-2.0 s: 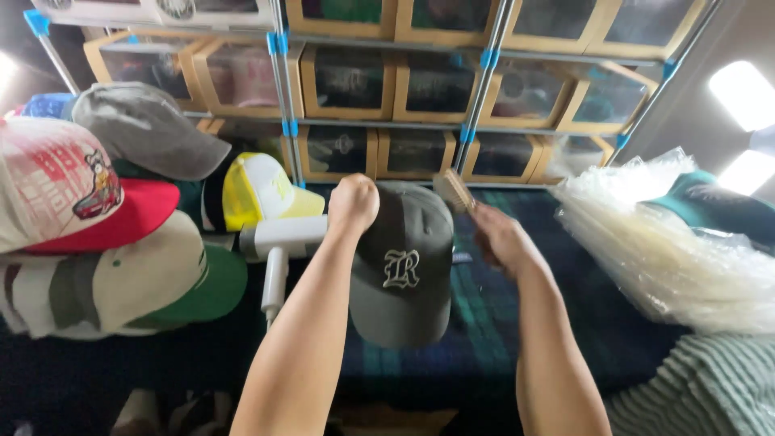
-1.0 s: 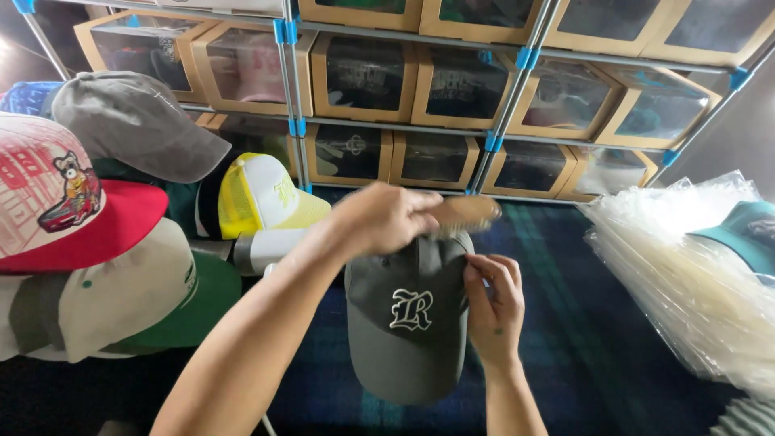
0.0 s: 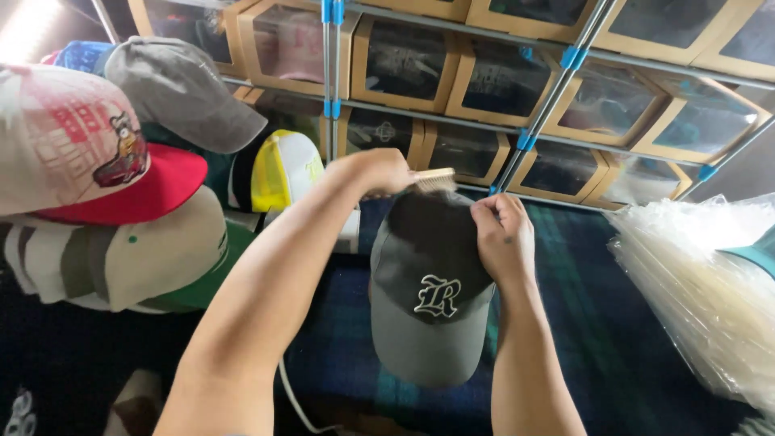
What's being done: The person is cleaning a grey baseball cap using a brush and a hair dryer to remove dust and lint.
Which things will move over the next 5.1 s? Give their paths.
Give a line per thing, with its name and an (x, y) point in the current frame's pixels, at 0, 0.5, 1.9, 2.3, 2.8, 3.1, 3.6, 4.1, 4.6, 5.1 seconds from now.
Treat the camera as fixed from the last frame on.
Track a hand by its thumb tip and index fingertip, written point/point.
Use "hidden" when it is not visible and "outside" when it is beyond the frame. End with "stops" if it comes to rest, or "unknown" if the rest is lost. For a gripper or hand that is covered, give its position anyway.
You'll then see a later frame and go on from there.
grey baseball cap with white letter R: (434, 287) (432, 296) (437, 294) (434, 285) (434, 291) (434, 291) (432, 297) stops
wooden cleaning brush: (424, 179) hidden (394, 273) (438, 257) (354, 281) (419, 207) (391, 206) (402, 199) (358, 284) (352, 272)
left hand: (407, 183)/(395, 196) (367, 225)/(359, 231) (377, 307)/(365, 271) (399, 293)/(404, 255) (352, 293)/(353, 297) (386, 234)/(391, 207) (379, 218)/(378, 222) (378, 221)/(379, 224) (358, 304)/(351, 280) (350, 306)/(348, 278)
right hand: (472, 210)/(471, 216) (466, 211)/(449, 204) (473, 212)/(453, 209) (478, 210)/(461, 207) (476, 210)/(459, 208) (480, 217)/(462, 215) (476, 214)/(473, 211) (472, 217)/(467, 216) (472, 219)/(468, 222) (471, 212)/(470, 209)

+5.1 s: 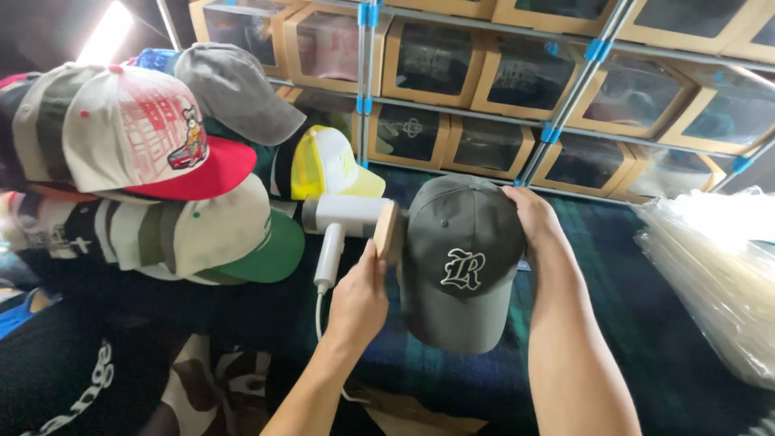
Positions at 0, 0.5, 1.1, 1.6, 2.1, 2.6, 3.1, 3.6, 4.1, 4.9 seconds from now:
wooden cleaning brush: (385, 236) (484, 192) (402, 215) (439, 169) (466, 168) (389, 224) (390, 238) (434, 227) (393, 223) (463, 179)
left hand: (383, 265)/(381, 243) (462, 222)/(466, 184) (395, 246)/(392, 218) (423, 188)/(427, 181) (433, 180)/(437, 178) (375, 239)/(375, 240) (386, 257)/(383, 240) (414, 268)/(411, 228) (397, 249)/(371, 220) (452, 231)/(430, 203)
right hand: (496, 185)/(495, 185) (490, 189)/(481, 185) (494, 179)/(480, 178) (498, 181)/(484, 185) (493, 176)/(487, 184) (503, 185)/(481, 184) (508, 185)/(487, 182) (508, 187)/(484, 184) (494, 184)/(490, 184) (495, 195)/(492, 191)

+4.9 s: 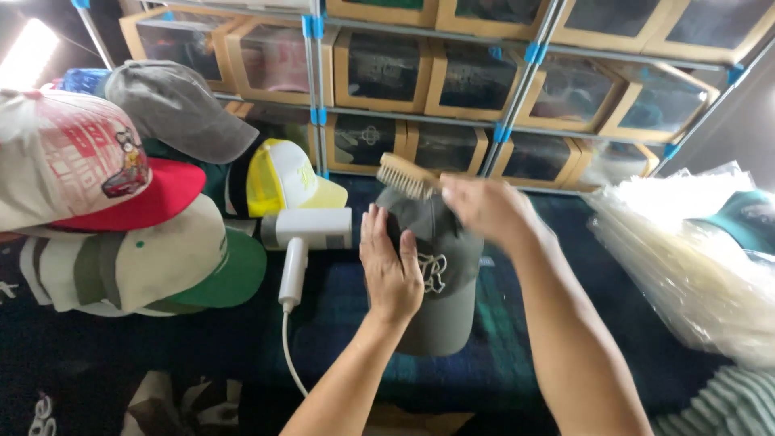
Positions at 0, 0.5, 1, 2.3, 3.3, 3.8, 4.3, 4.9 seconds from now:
grey baseball cap with white letter R: (434, 266) (425, 263) (425, 254) (427, 256) (428, 180) (426, 178) (432, 166) (458, 206)
wooden cleaning brush: (418, 179) (483, 159) (418, 265) (549, 288) stops
left hand: (409, 233)/(385, 207) (417, 187)/(411, 186) (412, 183)/(424, 175) (396, 178)/(399, 172) (388, 150)/(378, 168) (383, 164)/(382, 175) (387, 149)/(384, 152) (395, 240)/(397, 223)
right hand: (447, 194)/(446, 190) (497, 190)/(490, 185) (457, 304)/(455, 283) (499, 257)/(505, 245) (468, 156)/(461, 167) (472, 160)/(463, 177) (477, 153)/(471, 166) (512, 193)/(524, 172)

